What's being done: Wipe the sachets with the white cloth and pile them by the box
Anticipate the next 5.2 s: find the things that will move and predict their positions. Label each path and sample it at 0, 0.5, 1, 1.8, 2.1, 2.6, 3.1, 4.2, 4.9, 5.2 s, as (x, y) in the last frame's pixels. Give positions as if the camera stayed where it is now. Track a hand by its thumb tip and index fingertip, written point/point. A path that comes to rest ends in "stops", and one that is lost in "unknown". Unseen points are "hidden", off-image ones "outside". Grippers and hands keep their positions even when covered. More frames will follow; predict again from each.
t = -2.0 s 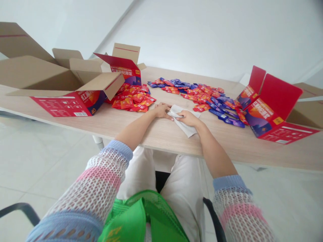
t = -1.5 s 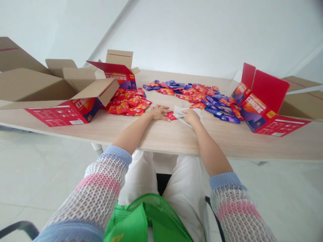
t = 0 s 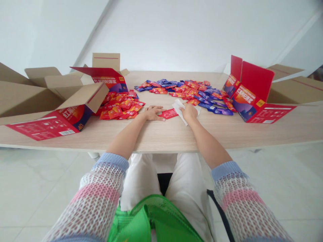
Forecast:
white cloth: (182, 110) (173, 114) (182, 111) (183, 112) (184, 112) (184, 112) (183, 113) (174, 114) (178, 109) (182, 106)
red sachet: (169, 114) (163, 117) (168, 112) (144, 99) (136, 97) (121, 103) (124, 98) hidden hidden hidden
red sachet: hidden hidden hidden hidden hidden hidden hidden (174, 93) (171, 98) (173, 113)
left hand: (164, 120)/(166, 111) (164, 121)/(165, 111) (163, 116)/(161, 114) (144, 97)/(143, 97) (138, 92)/(138, 91) (128, 101)/(129, 101) (126, 95)/(125, 97) (166, 100)/(166, 93) (169, 102)/(169, 100) (167, 119)/(169, 116)
right hand: (179, 107)/(182, 106) (170, 114)/(171, 110) (179, 111)/(183, 108) (178, 111)/(183, 109) (180, 111)/(184, 109) (180, 112)/(184, 109) (179, 112)/(182, 110) (171, 115)/(173, 114) (179, 103)/(180, 104) (184, 103)/(186, 102)

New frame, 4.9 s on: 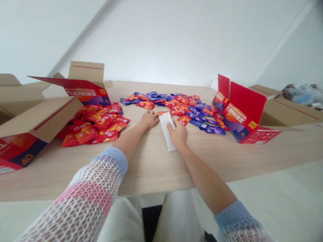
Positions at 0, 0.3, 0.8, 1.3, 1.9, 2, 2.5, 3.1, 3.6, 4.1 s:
white cloth: (168, 129) (173, 126) (162, 128) (157, 132) (169, 131) (174, 130) (160, 135) (176, 131) (164, 131) (159, 134)
red sachet: (161, 115) (162, 135) (153, 139) (153, 139) (158, 137) (158, 137) (152, 137) (156, 136) (153, 136) (146, 135)
left hand: (159, 119)/(159, 116) (156, 142)/(159, 137) (153, 144)/(153, 134) (154, 143)/(150, 133) (153, 141)/(150, 132) (153, 141)/(151, 131) (154, 141)/(150, 133) (152, 141)/(152, 130) stops
right hand: (169, 124)/(171, 124) (175, 123)/(177, 122) (156, 135)/(158, 129) (158, 131)/(155, 125) (171, 131)/(168, 128) (176, 130)/(173, 127) (161, 135)/(157, 129) (176, 130)/(174, 128) (160, 134)/(158, 128) (160, 138)/(153, 135)

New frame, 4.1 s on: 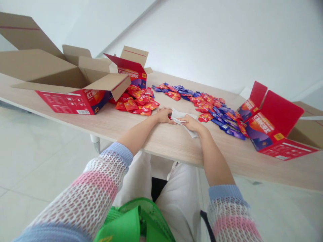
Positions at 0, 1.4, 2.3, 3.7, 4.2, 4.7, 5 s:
white cloth: (182, 120) (192, 120) (188, 119) (187, 127) (211, 121) (184, 118) (193, 116)
red sachet: (172, 118) (179, 117) (176, 117) (174, 119) (184, 118) (176, 118) (181, 116)
left hand: (174, 124)/(175, 115) (174, 123)/(176, 108) (173, 120)/(176, 111) (171, 118)/(174, 111) (172, 116)/(175, 111) (174, 119)/(174, 119) (174, 119)/(174, 118)
right hand: (182, 124)/(176, 120) (191, 120)/(194, 119) (187, 120)/(188, 117) (188, 129)/(185, 127) (209, 119)/(211, 119) (180, 124)/(181, 116) (186, 117)/(188, 114)

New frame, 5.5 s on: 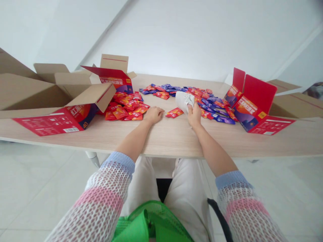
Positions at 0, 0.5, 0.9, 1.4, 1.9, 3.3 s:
white cloth: (184, 101) (172, 115) (191, 108) (174, 116) (189, 113) (178, 115)
red sachet: (175, 113) (175, 111) (173, 115) hidden hidden (167, 120)
right hand: (190, 105)/(191, 100) (172, 118)/(172, 112) (193, 107)/(194, 106) (168, 123)/(167, 116) (187, 114)/(183, 111) (170, 118)/(169, 113)

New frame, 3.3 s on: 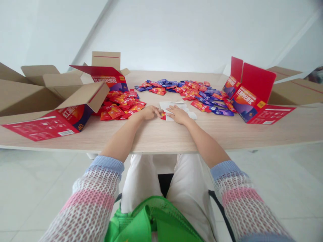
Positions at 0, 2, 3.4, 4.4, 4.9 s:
white cloth: (175, 111) (170, 112) (174, 110) (197, 97) (191, 100)
red sachet: (164, 116) hidden (168, 114) (169, 104) (175, 124)
left hand: (152, 116)/(162, 118) (155, 120)/(160, 120) (153, 117)/(162, 117) (163, 104)/(163, 107) (168, 121)/(171, 124)
right hand: (166, 114)/(166, 109) (164, 118)/(161, 113) (173, 107)/(173, 109) (205, 95)/(195, 98) (200, 95)/(193, 99)

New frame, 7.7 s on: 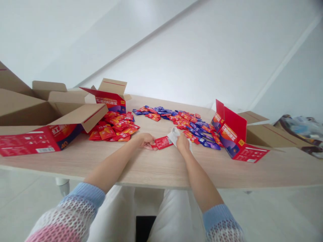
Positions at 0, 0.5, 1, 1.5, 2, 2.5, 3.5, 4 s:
white cloth: (175, 137) (170, 134) (161, 144) (167, 141) (173, 134) (161, 142) (171, 139) (164, 146)
red sachet: (159, 144) (161, 145) (154, 147) (159, 145) (163, 143) (154, 144) (161, 142) (152, 145)
right hand: (180, 136)/(180, 135) (174, 130)/(179, 127) (158, 146)/(161, 136) (167, 140)/(167, 137) (175, 134)/(173, 128) (162, 142)/(160, 136) (171, 139)/(171, 134) (162, 145)/(158, 140)

